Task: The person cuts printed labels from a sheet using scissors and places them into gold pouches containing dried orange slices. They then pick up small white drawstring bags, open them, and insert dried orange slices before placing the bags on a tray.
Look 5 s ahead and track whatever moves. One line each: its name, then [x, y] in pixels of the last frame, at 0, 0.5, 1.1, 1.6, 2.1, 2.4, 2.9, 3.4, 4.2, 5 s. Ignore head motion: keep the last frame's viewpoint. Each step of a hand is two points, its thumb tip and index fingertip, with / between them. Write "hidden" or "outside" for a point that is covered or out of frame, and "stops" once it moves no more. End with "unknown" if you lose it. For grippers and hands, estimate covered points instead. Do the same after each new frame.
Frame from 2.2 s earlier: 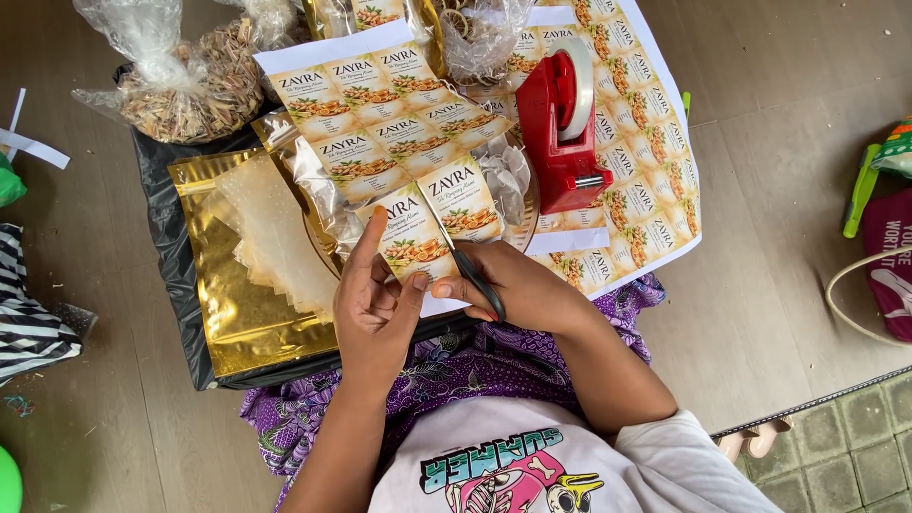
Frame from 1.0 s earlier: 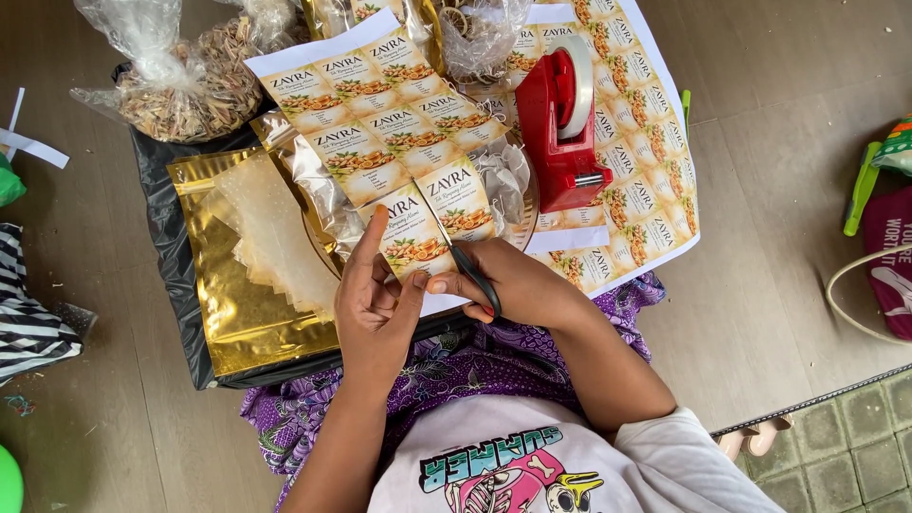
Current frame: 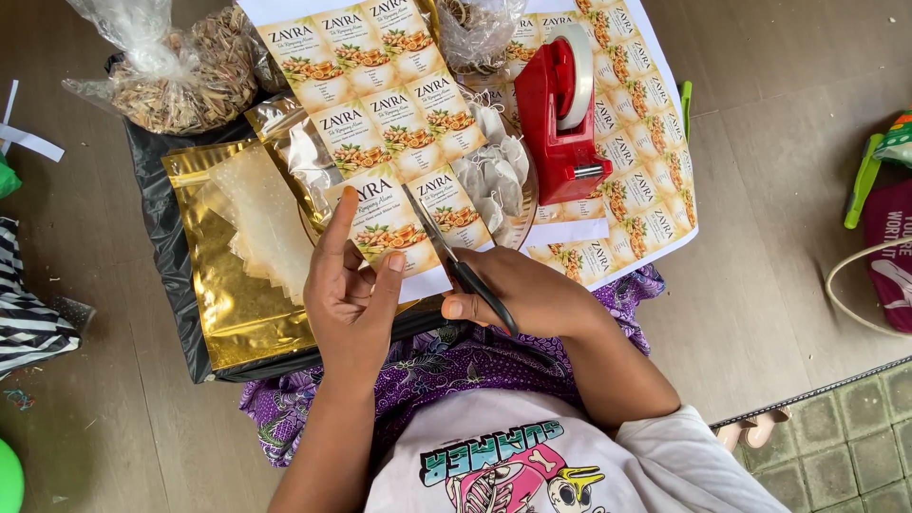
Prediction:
black and red scissors: [455, 262] [459, 266] [457, 266] [462, 263] [467, 260] [470, 259] [491, 269] [486, 270] [555, 187] [540, 190]
single ZAYRA label: [383, 225] [399, 232] [401, 235] [410, 235] [420, 243] [423, 243] [448, 247] [440, 251] [351, 211] [385, 241]
small white paper offcut: hidden hidden hidden hidden hidden hidden hidden hidden [400, 262] [458, 239]
left hand: [393, 261]/[341, 200] [414, 265]/[367, 206] [412, 270]/[361, 208] [419, 275]/[371, 213] [430, 279]/[384, 214] [433, 277]/[388, 214] [454, 280]/[425, 214] [449, 278]/[419, 215] [370, 241]/[305, 184] [409, 267]/[378, 223]
right hand: [442, 295]/[462, 298] [434, 291]/[456, 284] [431, 288]/[456, 298] [436, 286]/[459, 301] [441, 284]/[466, 294] [441, 282]/[468, 294] [464, 289]/[489, 309] [459, 294]/[483, 316] [512, 211]/[509, 185] [459, 218]/[477, 180]

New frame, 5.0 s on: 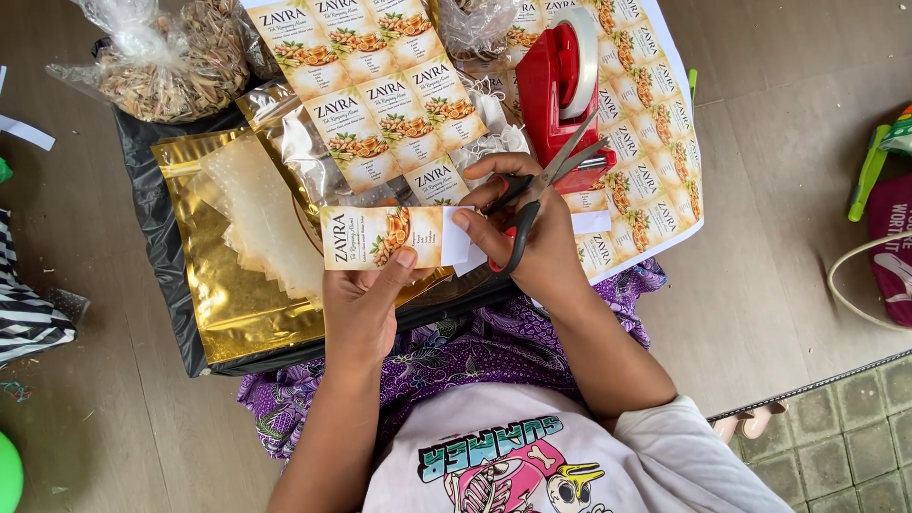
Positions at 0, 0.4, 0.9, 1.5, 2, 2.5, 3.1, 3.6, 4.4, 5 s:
black and red scissors: [539, 185] [536, 188] [506, 205] [442, 280] stops
single ZAYRA label: [382, 238] [376, 247] [336, 242] [308, 231] [323, 231] [339, 239] [349, 244] [349, 244] [348, 251] [352, 255]
small white paper offcut: [456, 235] [450, 232] [409, 208] [380, 189] [399, 193] [421, 200] [429, 206] [430, 207] [421, 207] [424, 214]
left hand: [407, 263]/[375, 219] [425, 266]/[406, 235] [393, 259]/[362, 221] [368, 242]/[337, 209] [387, 244]/[344, 203] [403, 263]/[337, 218] [417, 266]/[348, 219] [413, 268]/[350, 220] [412, 270]/[356, 221] [410, 278]/[368, 228]
right hand: [457, 214]/[475, 175] [454, 210]/[471, 172] [445, 252]/[451, 209] [416, 330]/[428, 273] [421, 332]/[427, 295] [419, 332]/[429, 294] [418, 323]/[436, 298] [420, 325]/[436, 300] [415, 318]/[440, 305] [417, 312]/[442, 304]

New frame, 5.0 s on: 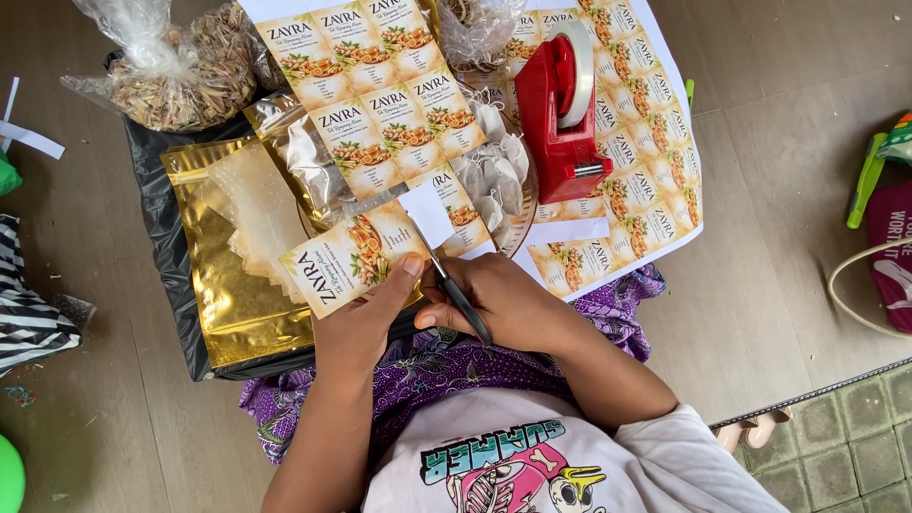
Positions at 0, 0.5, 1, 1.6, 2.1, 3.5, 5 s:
black and red scissors: [446, 281] [446, 279] [445, 281] [443, 281] [440, 290] [574, 144] [469, 259]
single ZAYRA label: [356, 256] [363, 262] [366, 267] [363, 268] [357, 264] [395, 264] [438, 266]
small white paper offcut: [428, 215] [433, 222] [437, 230] [436, 232] [429, 250] hidden hidden
left hand: [414, 280]/[372, 229] [421, 285]/[388, 238] [411, 285]/[391, 242] [420, 287]/[385, 240] [418, 278]/[392, 243] [463, 266]/[421, 236] [468, 252]/[486, 217]
right hand: [420, 313]/[445, 306] [421, 313]/[444, 308] [416, 318]/[444, 317] [418, 319]/[440, 318] [418, 342]/[440, 338] [574, 170]/[595, 163] [471, 286]/[477, 208]

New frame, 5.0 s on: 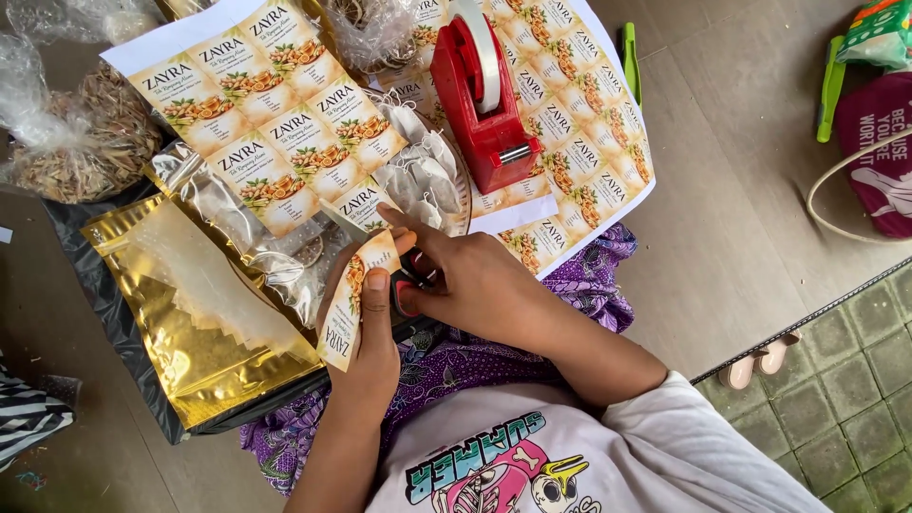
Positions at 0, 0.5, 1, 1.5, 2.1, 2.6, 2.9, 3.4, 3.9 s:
black and red scissors: [403, 271] [465, 197] [496, 184] [479, 206] [468, 222] [474, 221] stops
partly cut sheet of large labels: [278, 114] [278, 114] [278, 114] [278, 114] [278, 114] [278, 114] [290, 125] [296, 112] [447, 63]
single ZAYRA label: [353, 292] [326, 299] [473, 329] [455, 333] [393, 325] [229, 247] [213, 242] [228, 242] [343, 273]
left hand: [380, 272]/[396, 231] [352, 282]/[389, 248] [439, 319]/[464, 270] [436, 339]/[446, 287] [403, 317]/[415, 281] [266, 239]/[286, 223] [250, 240]/[263, 213] [267, 239]/[282, 220] [367, 271]/[371, 256]
right hand: [405, 300]/[399, 219] [487, 234]/[470, 164] [514, 215]/[507, 177] [496, 232]/[489, 196] [473, 217]/[470, 198] [400, 166]/[392, 139] [350, 104]/[384, 90] [359, 89]/[371, 80] [507, 35]/[525, 5]

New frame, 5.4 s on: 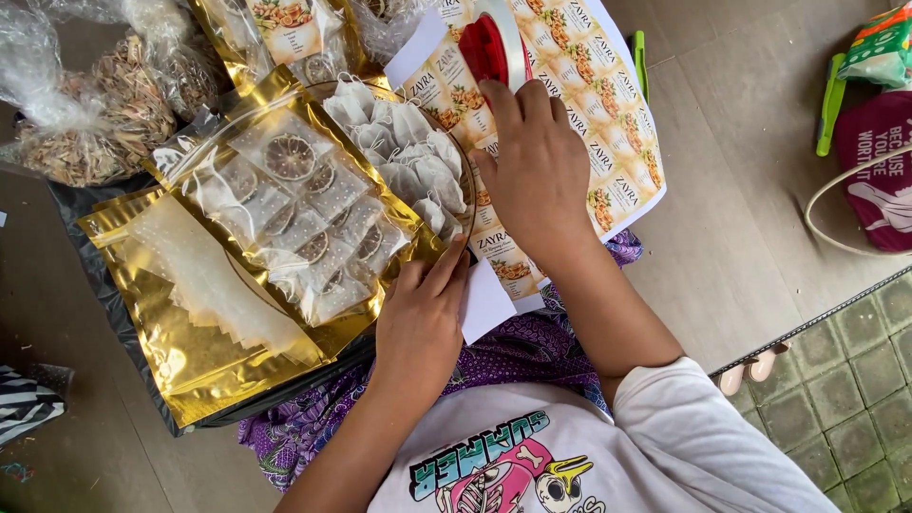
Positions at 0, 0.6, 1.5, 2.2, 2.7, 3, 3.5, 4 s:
single ZAYRA label: [483, 301] [486, 298] [484, 299] [482, 299] [399, 277] [374, 263] [373, 267] [361, 183]
red tape dispenser: [502, 78] [496, 114] stops
left hand: [459, 292]/[461, 264] [456, 296]/[462, 265] [456, 297]/[462, 268] [458, 291]/[471, 257] [425, 281]/[420, 303] [400, 269]/[377, 316] [357, 261]/[355, 278] [191, 249]/[169, 249]
right hand: [483, 154]/[490, 84] [507, 177]/[520, 136] [454, 110]/[496, 70] [509, 223]/[488, 179] [418, 273]/[399, 224] [376, 250]/[393, 253] [376, 251]/[377, 242] [356, 162]/[359, 150]

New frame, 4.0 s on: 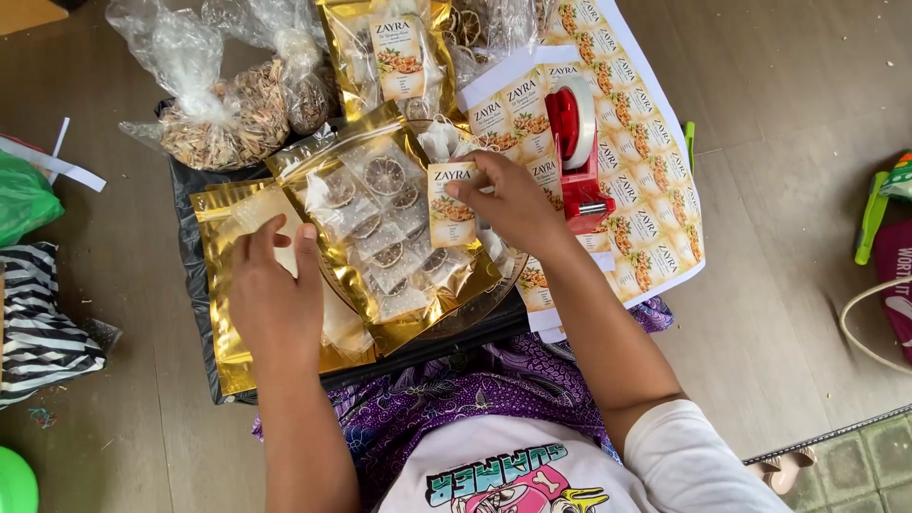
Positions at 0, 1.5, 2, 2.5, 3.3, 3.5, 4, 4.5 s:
single ZAYRA label: [452, 204] [515, 51] [505, 50] [507, 58] [482, 125] [489, 175] [483, 172] [464, 214]
gold pouch with orange slice sachets: [385, 228] [434, 223] [437, 221] [439, 223] [438, 229] stops
left hand: [306, 230]/[284, 227] [393, 258]/[393, 203] [397, 257]/[395, 201] [400, 256]/[397, 206] [399, 257]/[399, 206] [402, 255]/[408, 202] [396, 244]/[400, 201] [401, 244]/[406, 199]
right hand: [454, 185]/[455, 177] [534, 47]/[550, 28] [522, 39]/[537, 24] [519, 59]/[523, 38] [502, 98]/[492, 108] [496, 175]/[493, 165] [488, 145]/[483, 145] [477, 186]/[473, 174]

